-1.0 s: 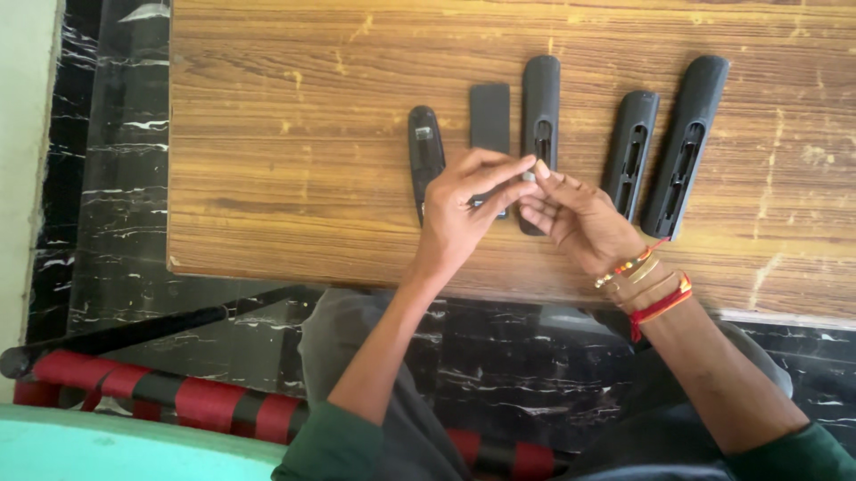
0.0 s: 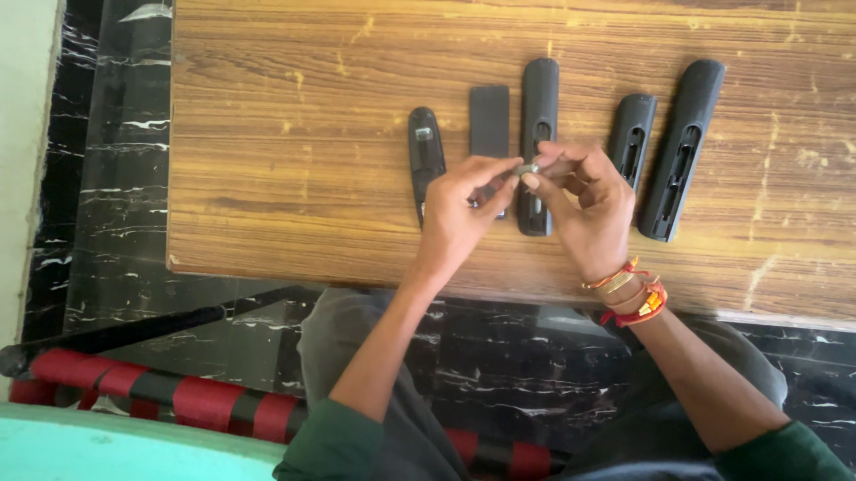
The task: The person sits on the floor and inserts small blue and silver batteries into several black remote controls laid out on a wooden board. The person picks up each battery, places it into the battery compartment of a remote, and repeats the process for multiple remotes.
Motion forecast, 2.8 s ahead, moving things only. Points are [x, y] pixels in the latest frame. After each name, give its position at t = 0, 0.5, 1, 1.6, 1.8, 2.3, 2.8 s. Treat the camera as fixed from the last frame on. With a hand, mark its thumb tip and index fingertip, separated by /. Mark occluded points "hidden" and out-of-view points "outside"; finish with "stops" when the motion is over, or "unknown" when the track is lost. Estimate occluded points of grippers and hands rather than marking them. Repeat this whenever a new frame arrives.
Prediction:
small silver battery: [527, 170] [528, 161] [531, 164] [530, 163] [535, 161] [553, 156] [541, 159]
left hand: [515, 186]/[520, 160] [509, 173]/[510, 148] [509, 177]/[513, 150] [511, 175]/[515, 156] [514, 177]/[517, 158] [540, 253]/[522, 159] [535, 254]/[525, 169]
right hand: [530, 179]/[544, 147] [540, 171]/[544, 149] [546, 173]/[548, 152] [550, 167]/[548, 153] [563, 157]/[557, 151] [566, 141]/[572, 128] [548, 147]/[554, 135]

